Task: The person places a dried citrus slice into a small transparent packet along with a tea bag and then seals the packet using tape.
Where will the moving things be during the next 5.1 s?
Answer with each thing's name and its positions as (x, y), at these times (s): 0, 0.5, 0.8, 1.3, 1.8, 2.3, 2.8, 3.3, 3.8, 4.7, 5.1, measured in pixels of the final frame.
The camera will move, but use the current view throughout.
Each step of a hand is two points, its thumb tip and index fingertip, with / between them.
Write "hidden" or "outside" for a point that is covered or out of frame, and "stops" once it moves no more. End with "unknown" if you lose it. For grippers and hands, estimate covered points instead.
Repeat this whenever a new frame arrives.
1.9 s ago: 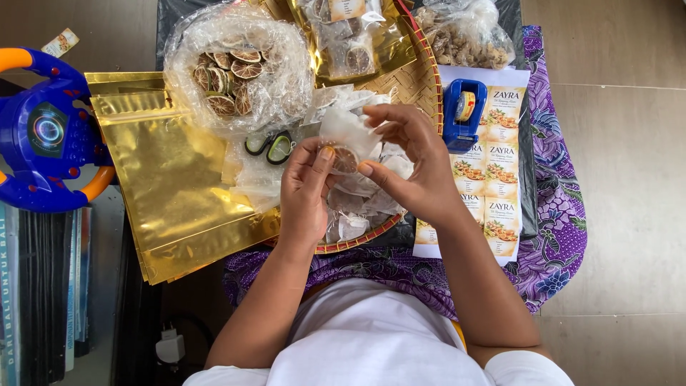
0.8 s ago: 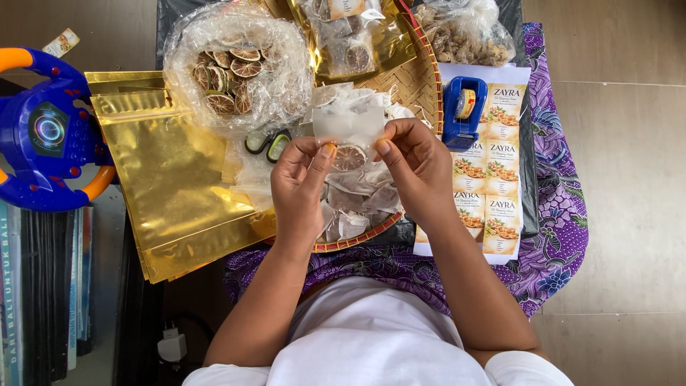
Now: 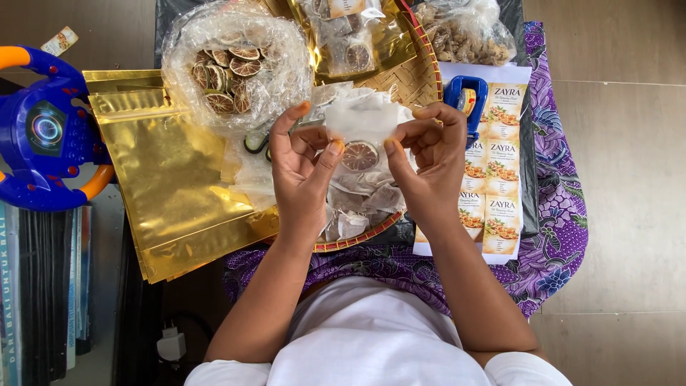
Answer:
small clear packet with citrus slice and tea bag: (360, 145) (361, 152) (358, 150) (359, 156) (351, 146) (364, 117) (349, 136) (348, 142) (345, 142) (352, 141) (349, 149)
left hand: (337, 142)/(301, 108) (334, 146)/(301, 119) (338, 141)/(330, 121) (332, 139)/(335, 135) (328, 125)/(327, 121) (367, 154)/(348, 106) (336, 139)/(344, 123) (362, 157)/(359, 133) (353, 156)/(354, 131) (356, 153)/(353, 127) (325, 137)/(329, 119)
right hand: (388, 141)/(422, 117) (398, 141)/(424, 116) (394, 141)/(395, 118) (391, 142)/(388, 134) (366, 155)/(382, 121) (363, 141)/(400, 103) (388, 155)/(394, 128) (374, 128)/(371, 128) (374, 138)/(359, 144) (390, 136)/(385, 111) (359, 150)/(371, 134)

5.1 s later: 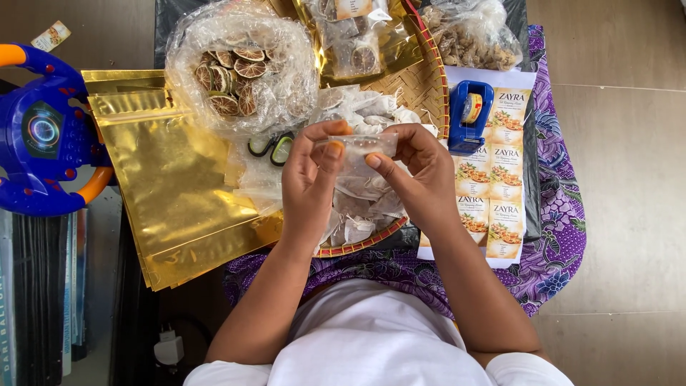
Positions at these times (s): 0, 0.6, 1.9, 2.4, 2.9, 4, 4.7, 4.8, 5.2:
small clear packet with citrus slice and tea bag: (360, 157) (358, 162) (360, 158) (356, 156) (360, 149) (351, 152) (357, 145) (361, 136) (418, 83)
left hand: (337, 145)/(340, 126) (322, 146)/(326, 145) (346, 153)/(343, 158) (334, 148)/(341, 154) (332, 142)/(343, 136) (351, 155)/(355, 143) (338, 146)/(349, 137) (341, 140)/(353, 127) (350, 153)/(351, 129)
right hand: (369, 158)/(382, 141) (369, 157)/(378, 154) (369, 158)/(370, 156) (375, 154)/(371, 149) (384, 145)/(369, 130) (381, 144)/(378, 137) (389, 130)/(389, 139) (393, 120)/(393, 129) (453, 71)/(449, 70)

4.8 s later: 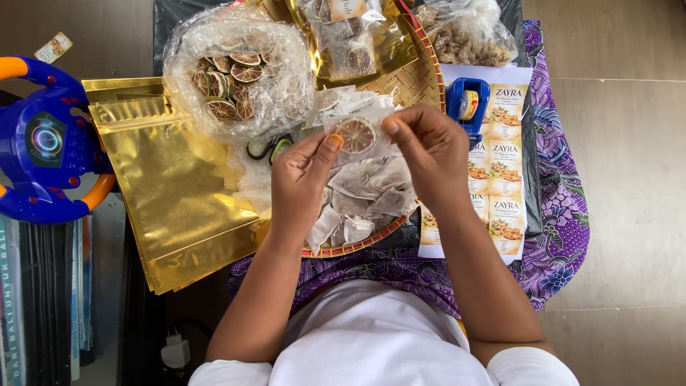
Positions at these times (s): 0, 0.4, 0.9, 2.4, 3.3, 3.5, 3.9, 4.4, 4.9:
small clear packet with citrus slice and tea bag: (356, 136) (412, 82) (393, 74) (372, 79) stops
small clear dotted packet: hidden hidden hidden (273, 189) (273, 189) (271, 189) (258, 189) (301, 172) (343, 159)
left hand: (336, 140)/(347, 127) (346, 154)/(346, 130) (360, 167)/(362, 151) (260, 200)/(265, 163) (262, 180)/(260, 179) (255, 174)/(255, 173) (233, 167)/(237, 164) (278, 167)/(292, 168) (337, 174)/(359, 164)
right hand: (387, 119)/(387, 128) (445, 68)/(442, 68) (416, 81)/(430, 48) (300, 194)/(292, 198) (294, 207)/(296, 206) (290, 213)/(289, 207) (282, 225)/(285, 207) (320, 195)/(330, 167) (342, 204)/(345, 177)

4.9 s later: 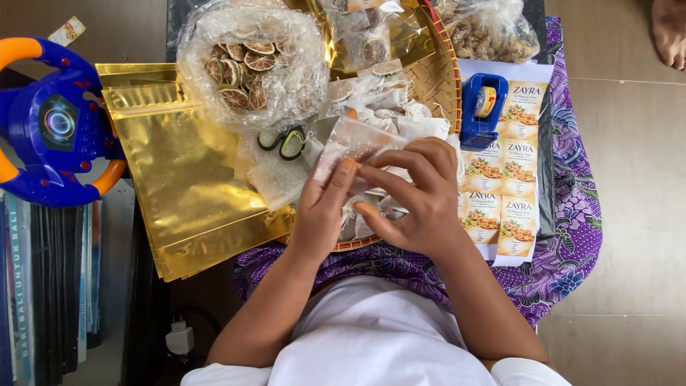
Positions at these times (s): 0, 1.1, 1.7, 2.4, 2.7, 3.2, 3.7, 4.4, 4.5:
small clear dotted packet: (356, 152) (349, 158) (356, 164) (353, 159) (351, 157) (373, 149) (330, 127) stops
left hand: (349, 167)/(371, 158) (364, 172)/(367, 160) (371, 175)/(374, 163) (370, 170)/(373, 151) (373, 170)/(376, 145) (358, 154)/(358, 139) (308, 127)/(310, 142) stops
right hand: (353, 198)/(357, 171) (389, 168)/(386, 170) (403, 162)/(403, 164) (374, 169)/(380, 154) (389, 151)/(387, 154) (420, 130)/(420, 133) (441, 107)/(448, 83) (412, 134)/(410, 114) (412, 136)/(409, 114)

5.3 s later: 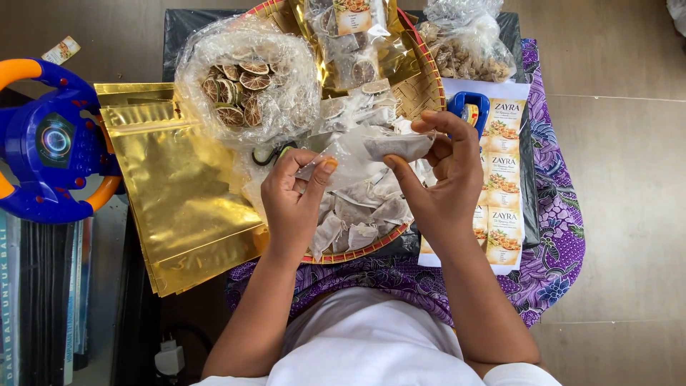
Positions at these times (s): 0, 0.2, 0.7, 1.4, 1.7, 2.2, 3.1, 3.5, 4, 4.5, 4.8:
small clear dotted packet: (343, 159) (341, 160) (342, 168) (347, 166) (342, 162) (338, 162) (353, 173) (351, 172) (348, 173) (341, 177) (334, 172)
white tea bag: (399, 146) (391, 150) (380, 162) (351, 167) (341, 166) (339, 169) (346, 178) (343, 178) (346, 177) (340, 180) (332, 175)
left hand: (329, 159)/(323, 167) (328, 161)/(325, 168) (342, 169)/(340, 170) (360, 181)/(346, 151) (355, 174)/(341, 147) (346, 173)/(333, 147) (360, 183)/(354, 161) (358, 181)/(350, 160) (360, 181)/(352, 156) (347, 175)/(352, 166) (330, 166)/(338, 159)
right hand: (387, 155)/(430, 117) (384, 157)/(427, 115) (372, 169)/(404, 117) (362, 157)/(383, 128) (357, 174)/(362, 139) (365, 172)/(372, 136) (398, 131)/(400, 148) (392, 131)/(396, 146) (388, 167)/(365, 163) (356, 170)/(357, 173) (344, 165)/(359, 165)

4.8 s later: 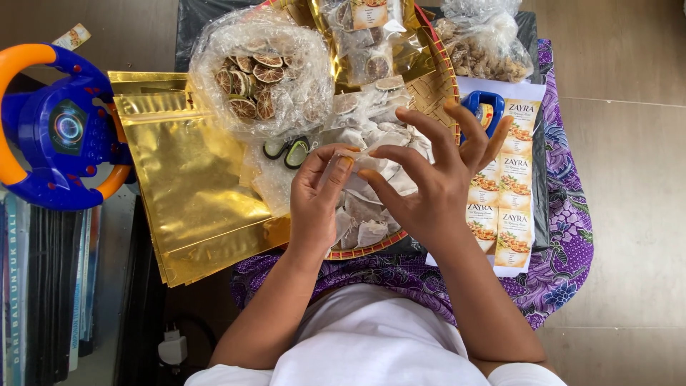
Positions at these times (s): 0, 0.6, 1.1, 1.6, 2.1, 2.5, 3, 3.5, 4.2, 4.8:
small clear dotted packet: (347, 166) (360, 155) (374, 145) (354, 148) (291, 165) (293, 183) (295, 182) (303, 172) (330, 148) (347, 153)
white tea bag: (345, 169) (356, 159) (372, 152) (348, 156) (291, 166) (291, 184) (293, 183) (300, 173) (323, 156) (337, 160)
dried citrus slice: hidden hidden hidden hidden hidden hidden hidden hidden (360, 121) (366, 153)
left hand: (344, 160)/(351, 153) (346, 162)/(348, 154) (344, 195)/(324, 132) (352, 172)/(347, 149) (293, 176)/(287, 160) (273, 177)/(298, 173) (281, 172)/(300, 170) (305, 184)/(302, 171) (324, 161)/(308, 140) (346, 165)/(333, 145)
right hand: (358, 160)/(374, 160) (360, 156)/(377, 150) (379, 156)/(382, 141) (365, 156)/(362, 150) (302, 93)/(297, 68) (269, 110)/(255, 79) (285, 121)/(272, 98) (276, 102)/(261, 85) (393, 106)/(375, 108) (372, 154)/(383, 125)

